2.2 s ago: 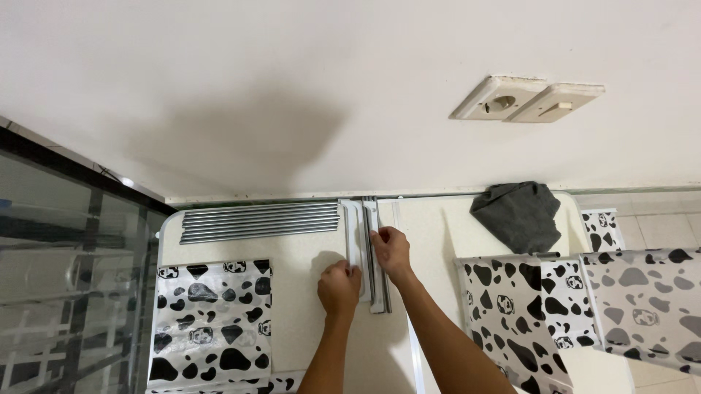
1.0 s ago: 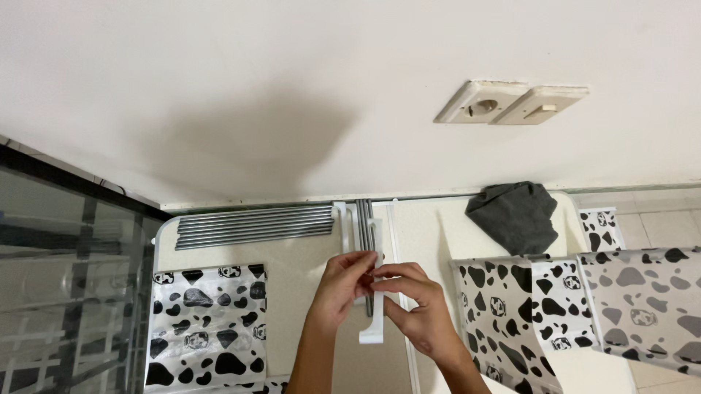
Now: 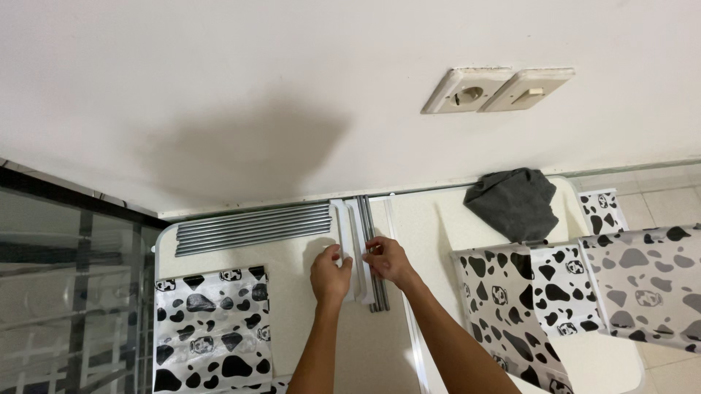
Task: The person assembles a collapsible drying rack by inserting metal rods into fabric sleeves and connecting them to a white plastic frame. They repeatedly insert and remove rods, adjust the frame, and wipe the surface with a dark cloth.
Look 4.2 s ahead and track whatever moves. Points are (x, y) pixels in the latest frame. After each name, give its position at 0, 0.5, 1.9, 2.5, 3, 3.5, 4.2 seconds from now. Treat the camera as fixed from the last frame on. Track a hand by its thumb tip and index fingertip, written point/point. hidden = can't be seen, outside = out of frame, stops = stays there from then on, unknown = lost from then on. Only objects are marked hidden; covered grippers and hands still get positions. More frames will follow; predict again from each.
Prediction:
white plastic bracket: (358, 252) (354, 250) (348, 227) stops
cow-print fabric panel: (504, 312) (504, 312) (534, 289) (671, 318) (620, 339) (395, 297) (265, 325)
left hand: (348, 258)/(336, 247) (346, 268)/(340, 255) (523, 271)/(509, 278) (633, 248)/(622, 280) (543, 283)/(558, 295) (290, 335)/(307, 326) (222, 355)/(220, 341)
right hand: (363, 255)/(366, 250) (362, 251)/(366, 247) (565, 295)/(547, 293) (562, 313)/(547, 273) (601, 326)/(640, 308) (447, 275)/(436, 272) (315, 276)/(315, 284)

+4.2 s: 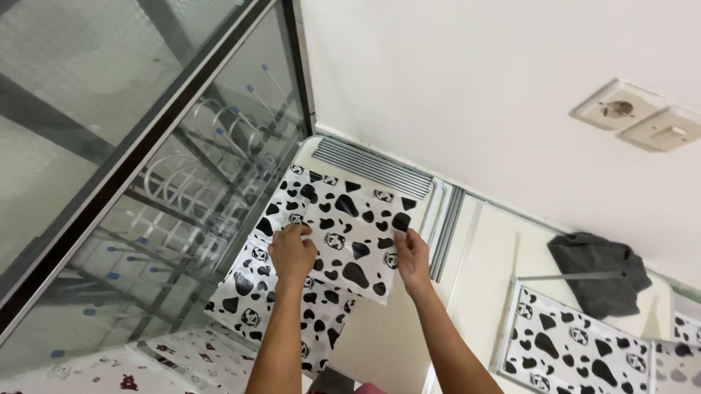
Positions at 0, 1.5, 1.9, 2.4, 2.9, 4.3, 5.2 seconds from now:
cow-print fabric panel: (345, 241) (429, 234) stops
cow-print fabric panel: (679, 370) outside outside outside outside outside (395, 270)
left hand: (305, 242)/(308, 233) outside outside outside outside outside (341, 289)/(332, 264)
right hand: (398, 234)/(394, 240) outside outside outside outside outside (440, 228)/(445, 229)

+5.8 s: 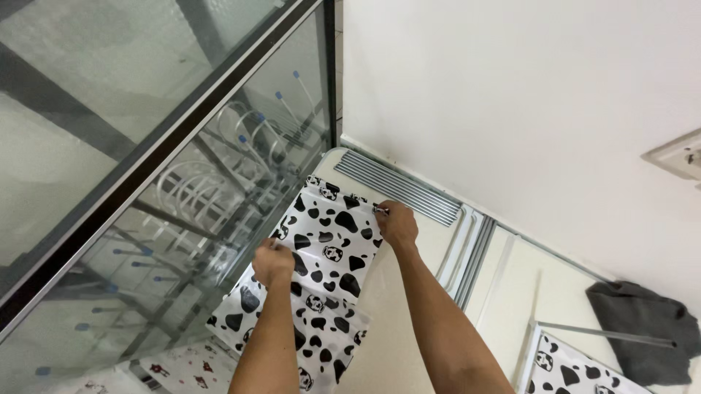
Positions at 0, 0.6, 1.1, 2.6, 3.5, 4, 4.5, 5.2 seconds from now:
cow-print fabric panel: (329, 239) (344, 242) stops
cow-print shelf with white frame: (586, 374) (586, 374) outside (566, 342) (583, 354) (578, 346) (583, 352) (596, 376)
gray metal rod: outside outside outside (577, 391) outside outside outside outside
left hand: (279, 249)/(273, 241) (383, 280)/(378, 260) outside (505, 362)/(496, 359) (497, 373)/(508, 349) (504, 367)/(507, 345) (514, 376)/(518, 351) (518, 374)/(527, 352)
right hand: (379, 218)/(380, 212) (479, 316)/(478, 301) outside (564, 390)/(557, 379) (603, 383)/outside (547, 367)/outside outside outside

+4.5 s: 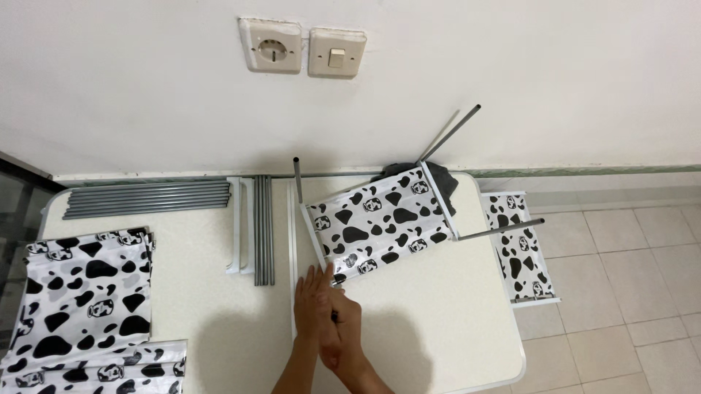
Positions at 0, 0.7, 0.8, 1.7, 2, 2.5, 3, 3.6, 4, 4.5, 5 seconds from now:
cow-print shelf with white frame: (379, 224) (400, 234) stops
gray metal rod: (334, 304) (352, 280) (359, 282) (360, 285) (358, 283) (358, 283) (354, 292) (377, 275) (302, 230) (285, 231) (274, 232)
left hand: (332, 283)/(328, 261) (340, 277)/(340, 255) (345, 278)/(341, 255) (340, 276)/(338, 255) (341, 276)/(339, 256) (346, 283)/(340, 255) (341, 282)/(337, 257) (333, 276)/(333, 258) (301, 283)/(318, 299) (263, 299)/(265, 300) (309, 279)/(306, 274)
right hand: (321, 294)/(316, 313) (344, 276)/(346, 281) (338, 277)/(346, 289) (342, 273)/(349, 292) (339, 265)/(344, 293) (363, 262)/(362, 295) (335, 275)/(346, 299) (382, 196)/(388, 212) (305, 227)/(298, 221) (287, 241)/(293, 235) (337, 194)/(348, 189)

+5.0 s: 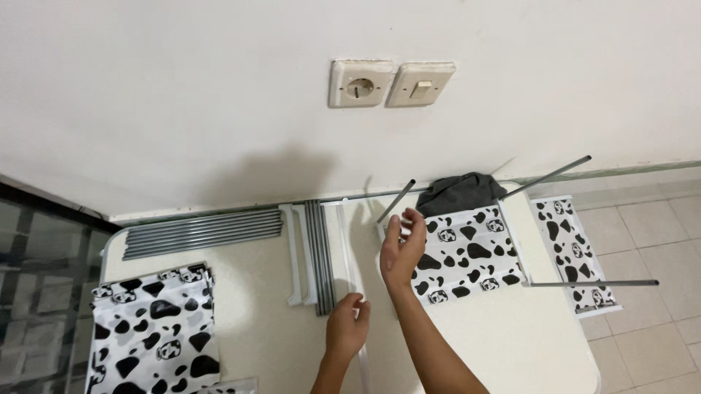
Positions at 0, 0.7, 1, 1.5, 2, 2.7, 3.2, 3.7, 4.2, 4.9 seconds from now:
cow-print shelf with white frame: (458, 255) (443, 259) (457, 259) (479, 266) (459, 269) (454, 267) (452, 266) (450, 265) (444, 267) (455, 266)
gray metal rod: (395, 201) (465, 248) (488, 294) (474, 358) (439, 334) (420, 346) (418, 329) (421, 335) outside (343, 265)
left hand: (366, 303)/(360, 298) (378, 243)/(388, 247) (393, 248)/(402, 258) (407, 283)/(401, 290) (391, 269)/(388, 271) (384, 272)/(379, 272) (386, 272)/(379, 273) (384, 269)/(378, 272) (384, 259)/(376, 264) (404, 270)/(399, 288)
right hand: (396, 218)/(405, 211) (487, 249)/(467, 241) (548, 334)/(515, 308) (508, 386)/outside (455, 374)/(470, 390) (437, 368)/outside (435, 370)/(444, 386) (431, 381)/outside outside (334, 305)/(333, 304)

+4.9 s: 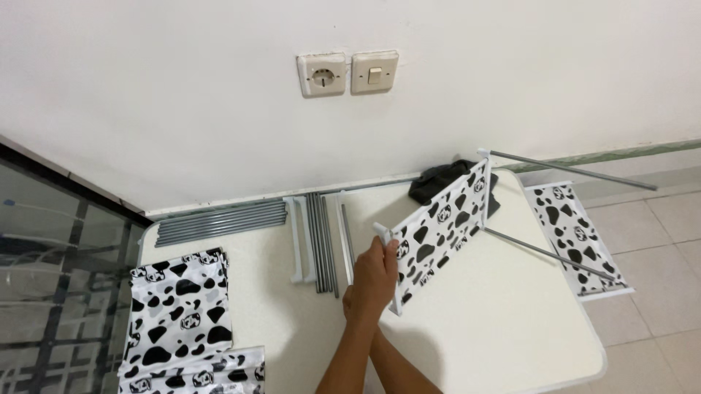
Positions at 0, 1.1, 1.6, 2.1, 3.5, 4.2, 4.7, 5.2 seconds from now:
cow-print shelf with white frame: (438, 233) (442, 276) (410, 280) (419, 288) (412, 298) (412, 294) (436, 298) (436, 298)
gray metal rod: (349, 252) (340, 238) stops
gray metal rod: (549, 254) (549, 254) (594, 288) (617, 297) (594, 303) (659, 275) (549, 255) (354, 258)
left hand: (394, 241)/(392, 259) (381, 259)/(389, 270) (374, 255)/(345, 257) (444, 293)/(420, 262) (520, 317)/(525, 292) (532, 319)/(526, 290) (485, 313)/(478, 299) (354, 302)/(365, 307)
right hand: (344, 290)/(343, 290) (554, 355)/(543, 354) (568, 290)/(577, 274) (578, 295)/(564, 298) (547, 290)/(555, 320) (621, 270)/(613, 289) (565, 199)/(559, 200) (350, 264)/(351, 267)

